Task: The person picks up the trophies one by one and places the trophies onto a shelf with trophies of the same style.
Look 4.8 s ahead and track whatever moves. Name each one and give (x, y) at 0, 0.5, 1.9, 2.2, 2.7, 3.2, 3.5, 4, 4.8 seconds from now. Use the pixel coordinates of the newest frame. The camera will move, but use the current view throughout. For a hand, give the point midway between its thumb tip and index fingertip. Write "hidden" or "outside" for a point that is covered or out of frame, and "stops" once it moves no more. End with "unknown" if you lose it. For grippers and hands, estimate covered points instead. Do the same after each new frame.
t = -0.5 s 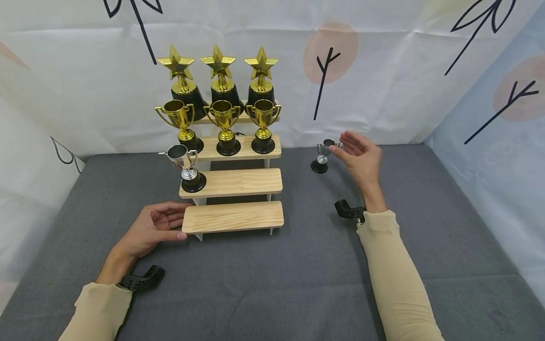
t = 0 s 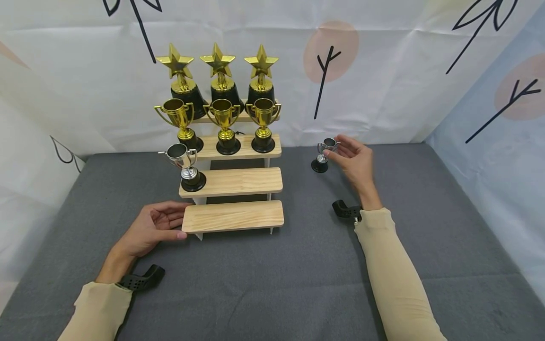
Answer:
small silver cup trophy: (324, 155) (323, 155) (324, 156) (324, 156) (324, 155) (323, 152) (321, 150) (320, 148) (314, 147)
right hand: (331, 143) (327, 144) (324, 147) (325, 147) (325, 147) (323, 144) (322, 143) (320, 140) (314, 139)

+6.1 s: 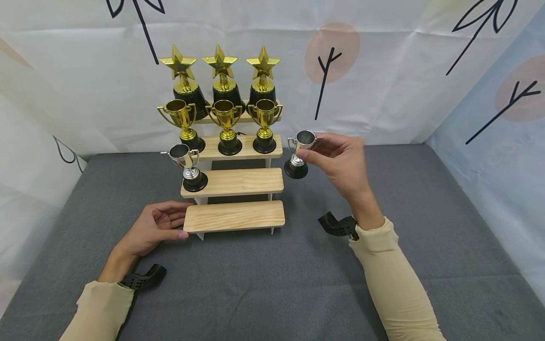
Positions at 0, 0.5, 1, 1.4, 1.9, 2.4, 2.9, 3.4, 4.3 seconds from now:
small silver cup trophy: (300, 155) (293, 158) (285, 160) (272, 157) (252, 150) (235, 146) (230, 152) (229, 161) (230, 167)
right hand: (300, 148) (293, 150) (284, 153) (270, 149) (250, 144) (231, 139) (224, 147) (224, 156) (224, 162)

